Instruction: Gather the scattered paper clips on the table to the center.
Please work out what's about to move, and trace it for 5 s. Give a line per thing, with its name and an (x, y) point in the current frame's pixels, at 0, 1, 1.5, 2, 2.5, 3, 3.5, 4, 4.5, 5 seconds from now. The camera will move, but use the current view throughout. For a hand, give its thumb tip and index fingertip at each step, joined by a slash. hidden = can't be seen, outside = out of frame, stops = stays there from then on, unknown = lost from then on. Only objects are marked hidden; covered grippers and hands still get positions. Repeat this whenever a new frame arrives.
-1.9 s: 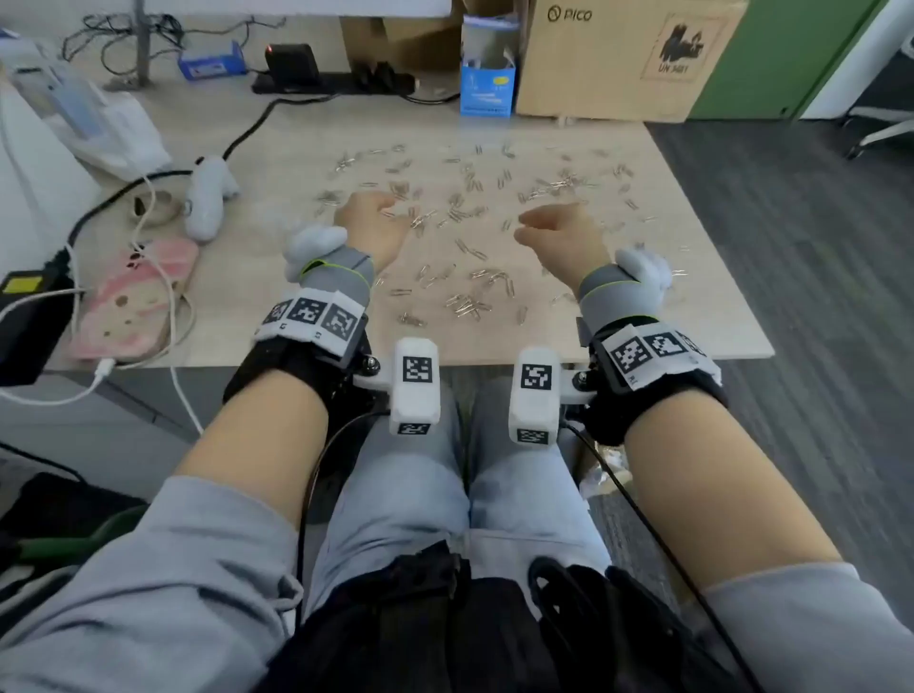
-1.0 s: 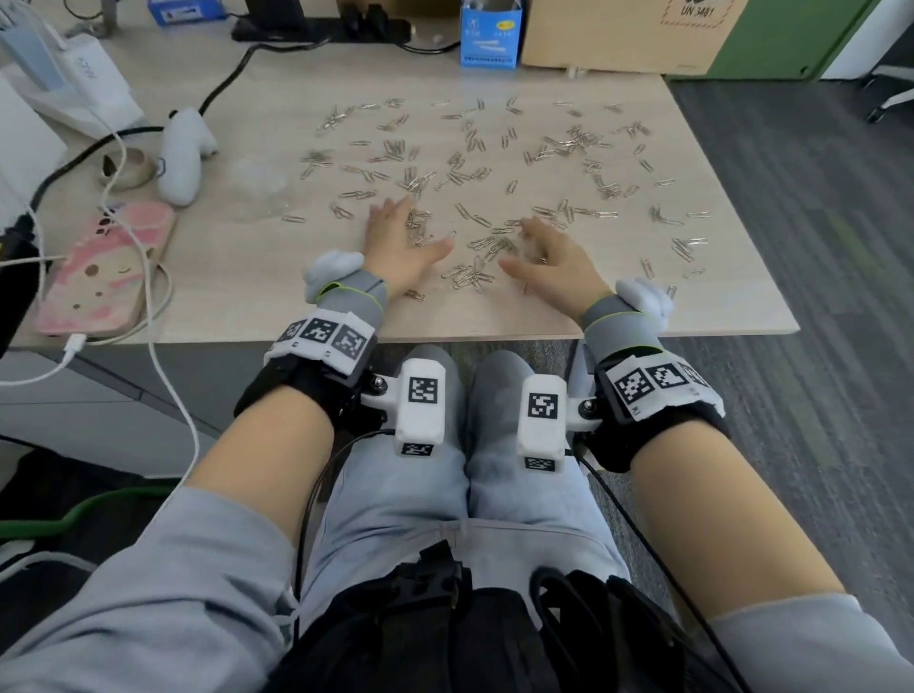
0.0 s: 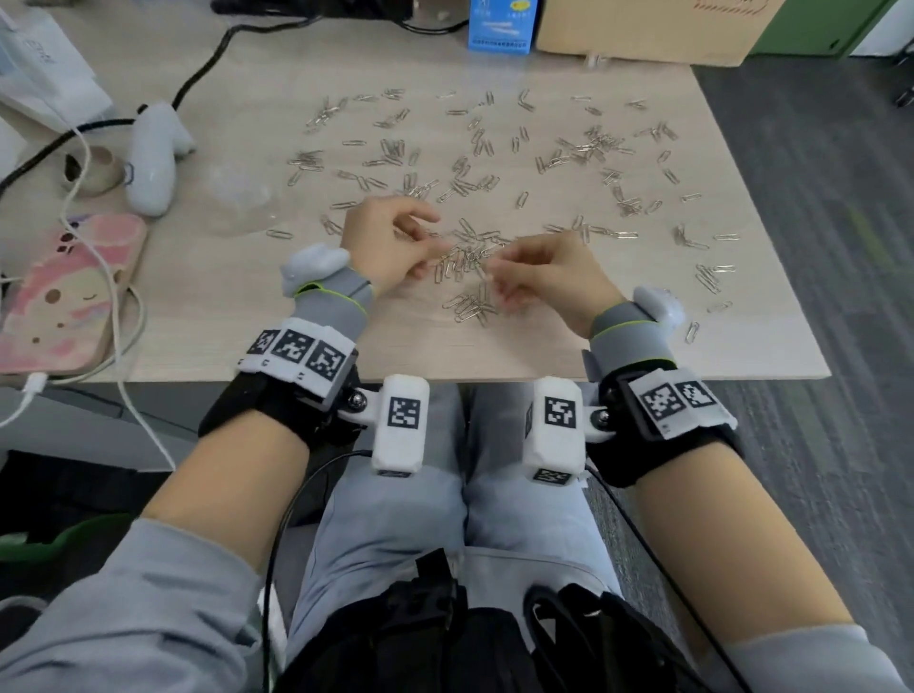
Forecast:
pile of silver paper clips: (468, 257) (456, 225) (481, 228) (500, 230) (502, 230) (501, 220) (513, 224) (507, 222) (488, 222) (494, 224)
left hand: (447, 244)/(437, 221) (388, 216)/(405, 190) (351, 252)/(332, 237) (422, 259)/(424, 225) (432, 265)/(404, 219) (479, 239)/(456, 204) (489, 237)/(469, 201) (409, 183)/(386, 155) (438, 190)/(396, 164) (405, 162)/(366, 147)
right hand: (485, 267)/(487, 269) (503, 228)/(496, 217) (606, 246)/(621, 219) (575, 268)/(631, 248) (572, 288)/(610, 258) (546, 245)/(546, 225) (618, 225)/(678, 212) (610, 202)/(654, 184) (526, 204)/(565, 185) (540, 186)/(553, 176)

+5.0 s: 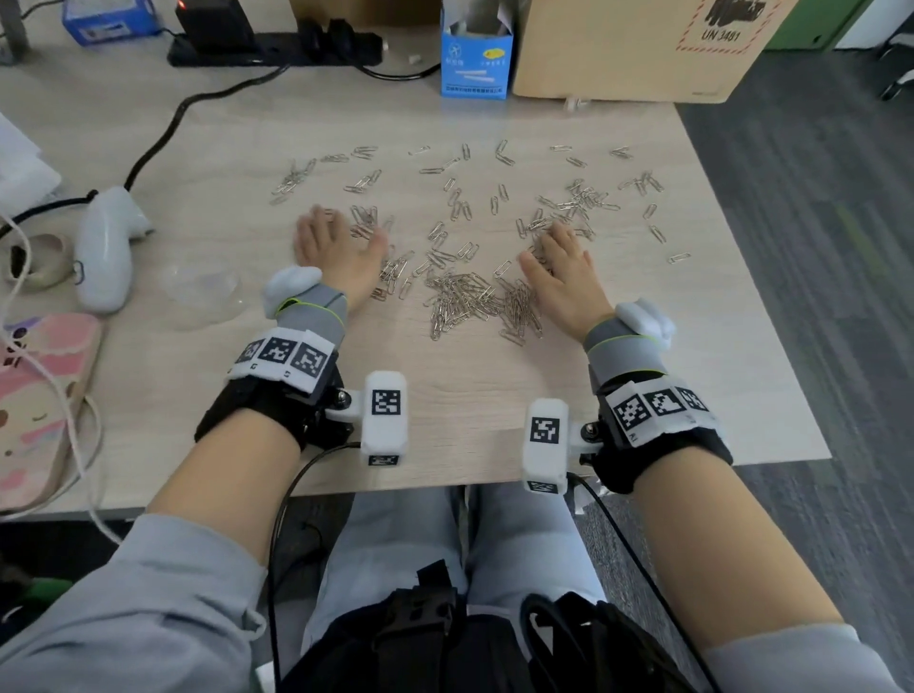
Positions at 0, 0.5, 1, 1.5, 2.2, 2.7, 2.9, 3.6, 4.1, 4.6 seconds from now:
pile of silver paper clips: (476, 293) (491, 283) (484, 269) (473, 261) (480, 253) (482, 240) (485, 241) (479, 217) (478, 240) (472, 278)
left hand: (379, 233)/(337, 215) (419, 230)/(400, 205) (451, 222)/(436, 203) (380, 180)/(349, 156) (360, 184)/(310, 158) (459, 178)/(452, 164) (416, 150)/(402, 124) (473, 164)/(468, 139) (472, 194)/(478, 174) (446, 242)/(451, 222)
right hand: (522, 257)/(536, 238) (616, 233)/(654, 216) (532, 220)/(532, 225) (553, 196)/(589, 178) (577, 182)/(624, 167) (532, 176)/(534, 168) (565, 154)/(592, 137) (490, 164)/(516, 135) (475, 207)/(478, 179) (494, 237)/(491, 222)

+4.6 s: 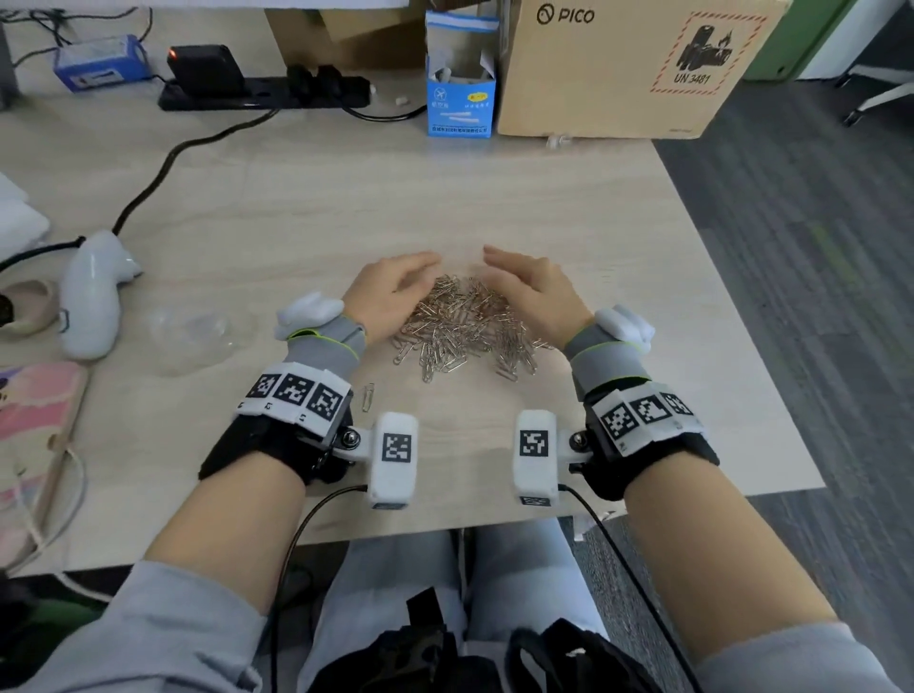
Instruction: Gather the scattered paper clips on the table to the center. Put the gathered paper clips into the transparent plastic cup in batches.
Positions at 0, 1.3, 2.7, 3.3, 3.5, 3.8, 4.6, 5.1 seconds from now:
transparent plastic cup with lid: (193, 340) (193, 340) (193, 340) (232, 329) (245, 325) (266, 320) (357, 323) (322, 321)
pile of silver paper clips: (464, 323) (451, 367) (459, 316) (428, 331) stops
left hand: (437, 280)/(441, 259) (379, 464)/(373, 357) (474, 361)/(430, 263) (299, 255)/(285, 221) (259, 298)/(217, 277) (298, 341)/(275, 273) (415, 359)/(374, 272) (364, 355)/(348, 300)
right hand: (484, 274)/(480, 259) (489, 387)/(523, 349) (480, 297)/(509, 267) (428, 278)/(441, 252) (397, 293)/(403, 271) (395, 300)/(394, 280) (347, 319)/(377, 302) (334, 332)/(332, 296)

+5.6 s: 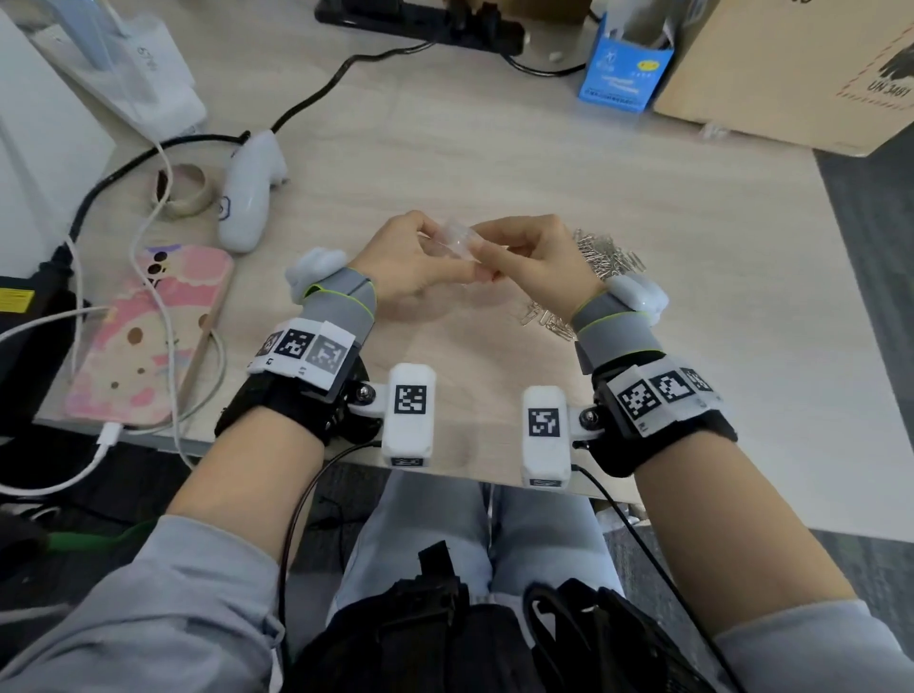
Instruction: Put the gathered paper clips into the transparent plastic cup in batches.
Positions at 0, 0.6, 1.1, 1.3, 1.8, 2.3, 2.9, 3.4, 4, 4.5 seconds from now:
transparent plastic cup with lid: (454, 243) (458, 243) (478, 261) (482, 262) (498, 249) stops
pile of silver paper clips: (593, 272) (593, 272) (593, 272) (593, 272) (620, 301) (611, 295) (598, 306) (598, 306) (611, 308) (599, 311)
handful of silver paper clips: hidden hidden hidden hidden hidden hidden (644, 249) (679, 288) (702, 303) (670, 298)
left hand: (495, 270)/(455, 244) (471, 281)/(451, 237) (487, 303)/(487, 245) (508, 304)/(482, 226) (634, 332)/(617, 271) (605, 295)/(608, 275) (652, 255)/(652, 241) (666, 245)/(684, 232) (625, 293)/(631, 272) (683, 268)/(668, 251)
right hand: (467, 241)/(459, 243) (504, 220)/(497, 241) (543, 228)/(530, 223) (580, 236)/(572, 230) (647, 286)/(642, 272) (663, 293)/(652, 276) (684, 258)/(669, 254) (687, 266)/(672, 262) (707, 279)/(696, 272) (681, 272)/(658, 272)

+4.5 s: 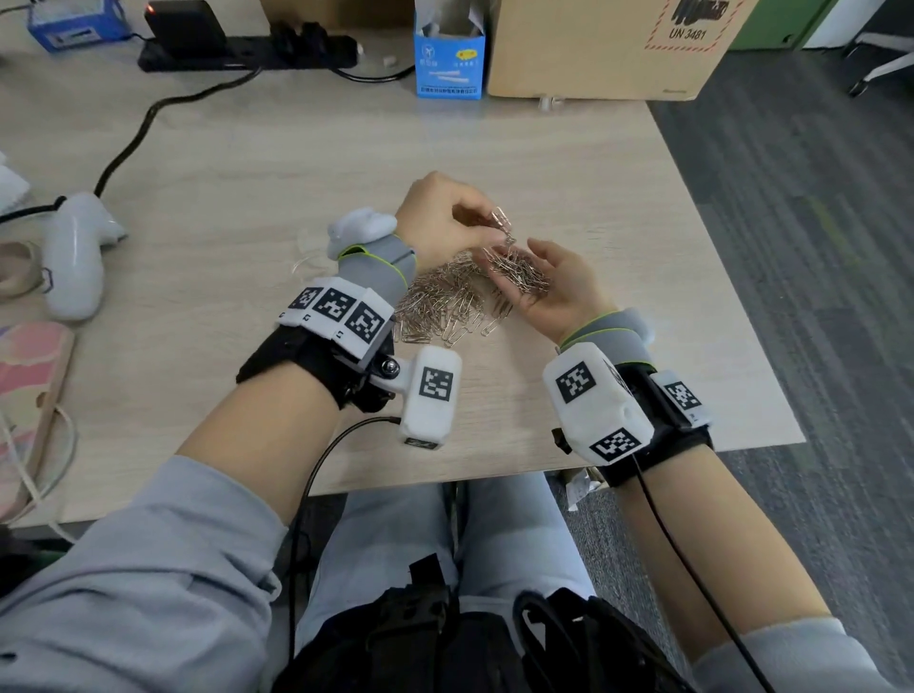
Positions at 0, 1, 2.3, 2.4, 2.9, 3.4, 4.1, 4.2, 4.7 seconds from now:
transparent plastic cup with lid: (313, 257) (313, 257) (313, 257) (312, 261) (309, 279) (334, 269) (315, 269) (317, 268) (295, 275)
pile of silver paper clips: (451, 297) (453, 300) (434, 308) stops
handful of silver paper clips: (520, 270) (534, 272) (492, 270) (484, 269) (420, 269) (377, 262) (318, 268) (319, 267) (297, 276)
left hand: (509, 240)/(501, 227) (481, 292)/(484, 273) (489, 260)/(496, 239) (474, 251)/(485, 231) (361, 329)/(330, 250) (369, 305)/(357, 240) (361, 305)/(339, 248) (363, 306)/(335, 248) (337, 302)/(302, 243)
right hand: (525, 243)/(501, 248) (533, 244)/(519, 243) (481, 234)/(468, 224) (471, 234)/(456, 225) (412, 246)/(388, 244) (365, 243)/(343, 249) (357, 228)/(332, 248) (356, 224)/(319, 246) (349, 267)/(326, 273)

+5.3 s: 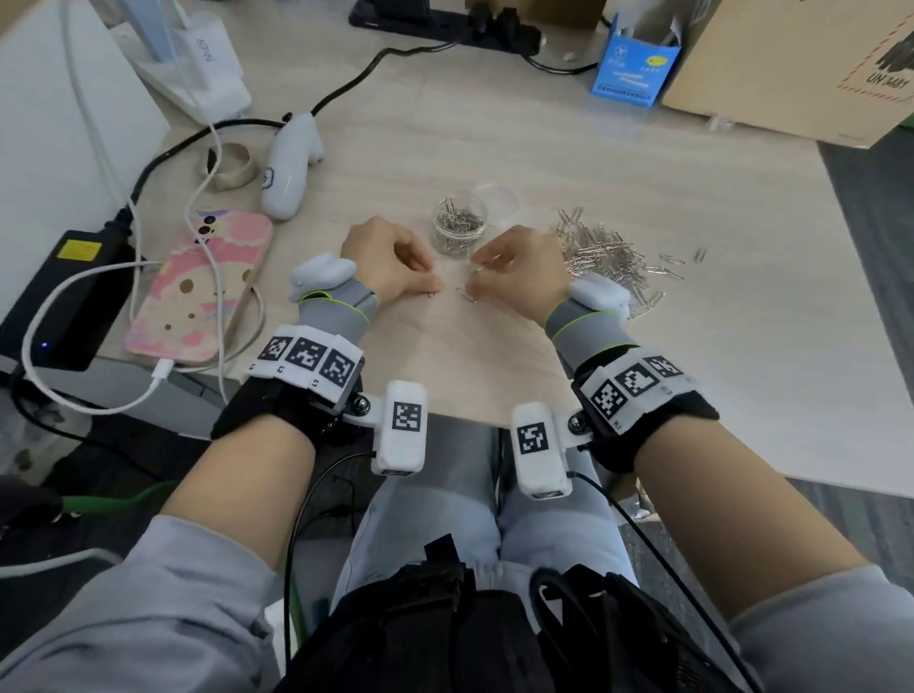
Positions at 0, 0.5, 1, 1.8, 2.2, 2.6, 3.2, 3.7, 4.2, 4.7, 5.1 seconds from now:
pile of silver paper clips: (606, 261) (606, 261) (626, 274) (631, 278) (620, 283) (620, 283) (626, 278) (590, 285) stops
handful of silver paper clips: hidden hidden hidden hidden (591, 232) (665, 251) (686, 276) (674, 279) (659, 262) (659, 277) (659, 287)
left hand: (444, 288)/(430, 267) (523, 285)/(522, 278) (583, 236)/(590, 219) (613, 290)/(609, 254) (617, 255)/(612, 240) (681, 261)/(685, 246) (643, 310)/(641, 268) (643, 254)/(639, 242) (680, 235)/(676, 220) (579, 312)/(580, 271) (586, 266)/(583, 248)
right hand: (472, 281)/(472, 263) (571, 264)/(559, 258) (662, 259)/(669, 262) (667, 269)/(650, 248) (684, 256)/(669, 240) (672, 237)/(656, 223) (696, 251)/(676, 243) (689, 256)/(661, 249) (658, 237)/(646, 232) (652, 250)/(649, 245) (660, 263)/(650, 256)

